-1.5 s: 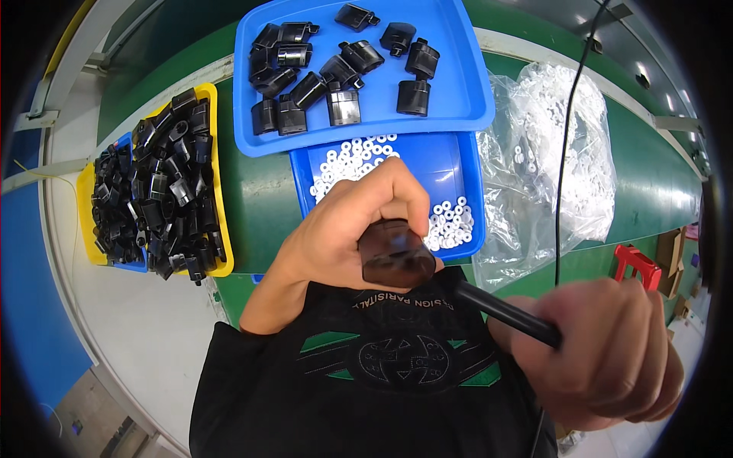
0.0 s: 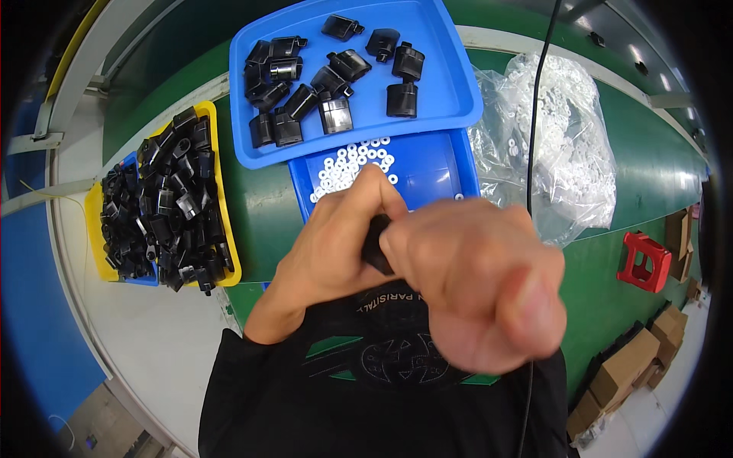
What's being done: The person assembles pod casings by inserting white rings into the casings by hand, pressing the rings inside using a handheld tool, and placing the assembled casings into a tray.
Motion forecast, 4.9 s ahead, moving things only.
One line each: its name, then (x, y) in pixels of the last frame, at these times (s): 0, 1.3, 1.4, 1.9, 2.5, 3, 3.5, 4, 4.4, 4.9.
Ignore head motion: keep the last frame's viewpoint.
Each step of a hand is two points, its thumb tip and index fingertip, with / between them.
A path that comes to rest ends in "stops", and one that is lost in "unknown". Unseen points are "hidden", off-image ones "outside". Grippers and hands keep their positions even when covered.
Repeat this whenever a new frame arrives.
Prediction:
black rod tool: hidden (475, 218) (480, 219) (498, 217) (471, 224) (456, 238) (455, 228) (467, 220) (459, 226) (479, 217)
black pod casing: (378, 244) outside stops
black pod casing: (383, 44) (383, 44) (383, 44) (376, 46) (364, 163) (381, 197) (389, 200) (412, 189) (403, 195) (421, 186)
small white ring: hidden hidden hidden hidden (437, 204) (382, 205) (386, 193) (410, 190) (407, 193) (406, 202)
left hand: (420, 254)/(395, 208) outside (432, 15)/(426, 1) (391, 66)/(389, 42) (376, 176)/(365, 134) (405, 219)/(388, 164) (409, 223)/(391, 163) (396, 221)/(393, 155) (402, 215)/(386, 161) (368, 205)/(350, 156)
right hand: (615, 331)/(502, 338) (423, 228)/(425, 222) (425, 226)/(427, 221) (433, 213)/(432, 206) (435, 213)/(435, 195) (391, 247)/(388, 196) (399, 235)/(401, 170) (421, 219)/(414, 165) (412, 221)/(402, 168) (432, 215)/(423, 164)

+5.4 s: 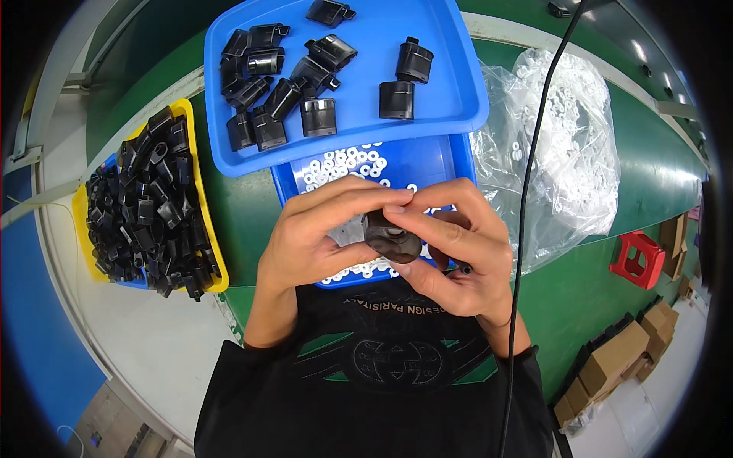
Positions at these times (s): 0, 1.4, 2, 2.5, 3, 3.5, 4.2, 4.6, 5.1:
black rod tool: (462, 264) (411, 274) (431, 265) (419, 273) (492, 264) (544, 255) (443, 213) (492, 211) (484, 202)
black pod casing: (393, 237) (397, 266) (407, 257) (404, 265) (405, 275) (350, 253) (472, 25) outside outside
small white ring: (393, 232) (414, 259) (421, 253) (419, 261) (387, 257) (353, 253) hidden hidden hidden
left hand: (388, 249)/(398, 186) (433, 276)/(422, 243) (432, 273)/(432, 235) (428, 281)/(428, 244) (439, 274)/(432, 235) (376, 257)/(355, 240) (390, 77)/(373, 40) outside (470, 16)/outside
right hand: (410, 259)/(393, 208) (483, 372)/(486, 345) (653, 328)/(522, 348) (639, 316)/(521, 342) (596, 392)/(490, 358) (531, 313)/(540, 293) (439, 213)/(448, 205) (422, 210)/(435, 204) (423, 212)/(423, 204)

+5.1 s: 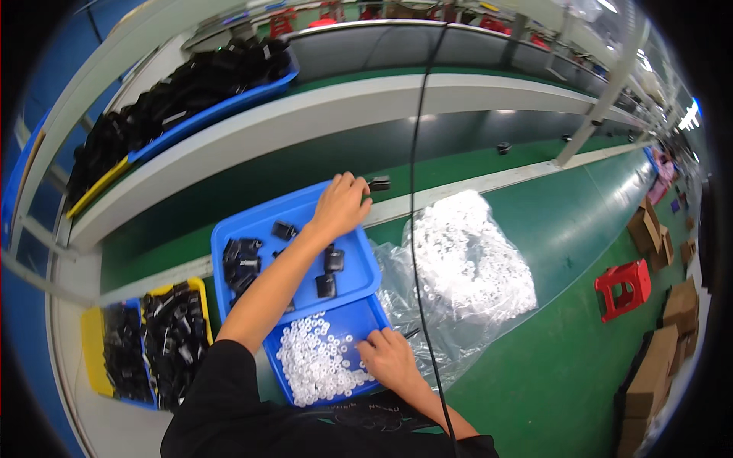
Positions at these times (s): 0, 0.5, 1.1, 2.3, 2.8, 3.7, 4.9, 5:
black rod tool: (408, 334) (396, 343) (372, 359) (348, 370) (347, 372) (325, 358) (384, 367) (381, 366)
black pod casing: (334, 260) (318, 260) (294, 341) (307, 356) (305, 357) (322, 362) stops
left hand: (369, 209)/(363, 191) (332, 268)/(325, 246) (296, 365)/(301, 316) (272, 338)/(271, 331) (331, 364)/(318, 336) (348, 371)/(332, 346) stops
right hand: (365, 353)/(363, 348) (370, 351)/(370, 347) (339, 364)/(335, 345) (312, 376)/(314, 344) (312, 371)/(310, 344) (385, 361)/(373, 392) (442, 399)/(440, 404) (434, 401)/(435, 404)

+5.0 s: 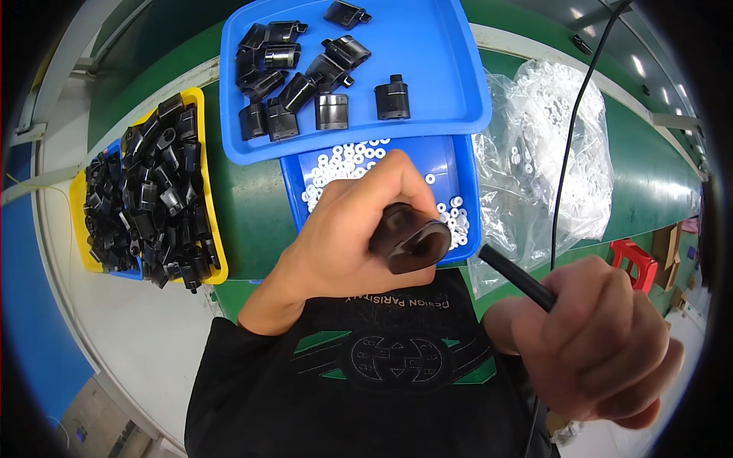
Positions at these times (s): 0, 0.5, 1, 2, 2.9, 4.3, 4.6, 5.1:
black rod tool: (529, 286) (467, 209) (458, 215) (440, 226) (484, 229) (484, 242) (489, 223) (447, 238)
black pod casing: (409, 238) (366, 122) outside (540, 19) stops
black pod casing: (346, 15) (346, 15) (346, 14) (346, 12) (361, 33) (407, 213) (365, 238) (413, 239)
small white ring: hidden hidden hidden hidden (450, 202) (397, 214) hidden hidden
left hand: (429, 262)/(419, 211) (385, 142)/(357, 109) outside (342, 33)/(346, 10) (366, 80)/(365, 39) (403, 250)/(394, 195) (415, 236)/(372, 209) (443, 240)/(405, 205)
right hand: (630, 412)/(603, 395) (461, 200)/(453, 182) (422, 204)/(425, 198) (421, 210)/(424, 205) (450, 210)/(452, 200) (423, 236)/(424, 176) (492, 273)/(455, 235) (660, 301)/(545, 336)

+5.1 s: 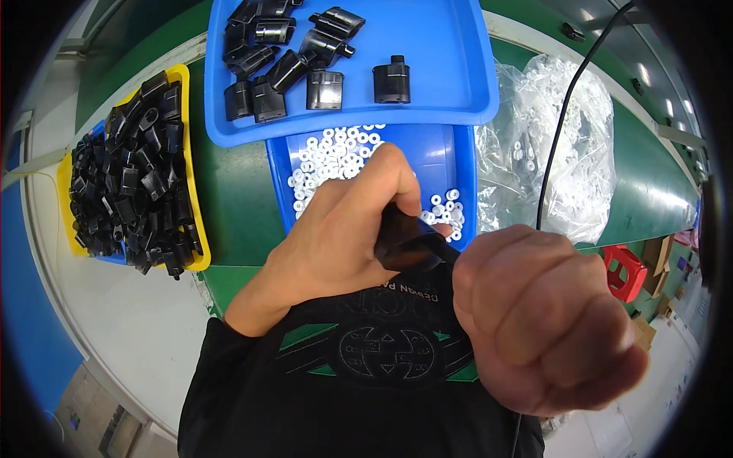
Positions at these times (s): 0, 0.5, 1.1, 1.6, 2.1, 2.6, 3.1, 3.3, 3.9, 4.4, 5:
black rod tool: (451, 255) (433, 254) (489, 280) (470, 296) (544, 326) (507, 222) (483, 229) (486, 231) (457, 232) (498, 227) (514, 261)
black pod casing: (408, 240) (421, 250) (421, 253) (430, 271) (388, 261) outside outside outside stops
black pod casing: (392, 82) (392, 82) (392, 82) (392, 82) (392, 82) (392, 82) (392, 82) (392, 82) (395, 82) (426, 100) (450, 182)
small white ring: hidden hidden hidden hidden hidden hidden hidden hidden (419, 209) (454, 194) hidden
left hand: (440, 241)/(401, 202) (442, 247)/(419, 209) (445, 266)/(446, 238) (451, 275)/(444, 249) (434, 233)/(416, 245) (385, 24)/outside outside outside (393, 106)/(405, 74) (407, 124)/(417, 87) (389, 201)/(438, 154)
right hand: (667, 363)/(546, 373) (618, 375)/(520, 354) unknown

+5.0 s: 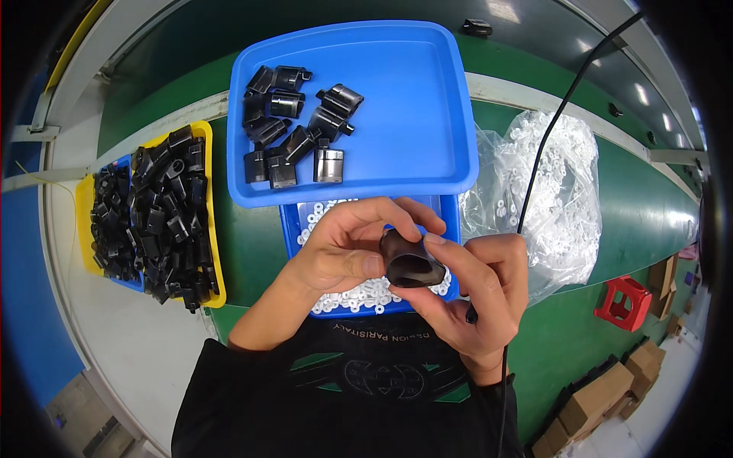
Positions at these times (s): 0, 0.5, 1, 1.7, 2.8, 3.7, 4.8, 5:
black rod tool: (472, 313) (484, 307) (495, 304) (444, 303) (479, 350) (511, 338) hidden hidden
black pod casing: (410, 260) (391, 272) (395, 273) (406, 293) (398, 303) (395, 311) (405, 329) (413, 338)
left hand: (373, 268)/(414, 230) (371, 309)/(416, 245) (404, 289)/(424, 245) (413, 290)/(439, 259) (412, 300)/(438, 269) (408, 300)/(431, 286) (427, 339)/(431, 297) (438, 334)/(446, 302)
right hand: (401, 287)/(425, 238) (408, 294)/(425, 246) (625, 392)/(545, 391) (574, 398)/(524, 379) (552, 413)/(480, 387) (562, 451)/(585, 420) (580, 447)/(498, 410) (628, 309)/(476, 311)

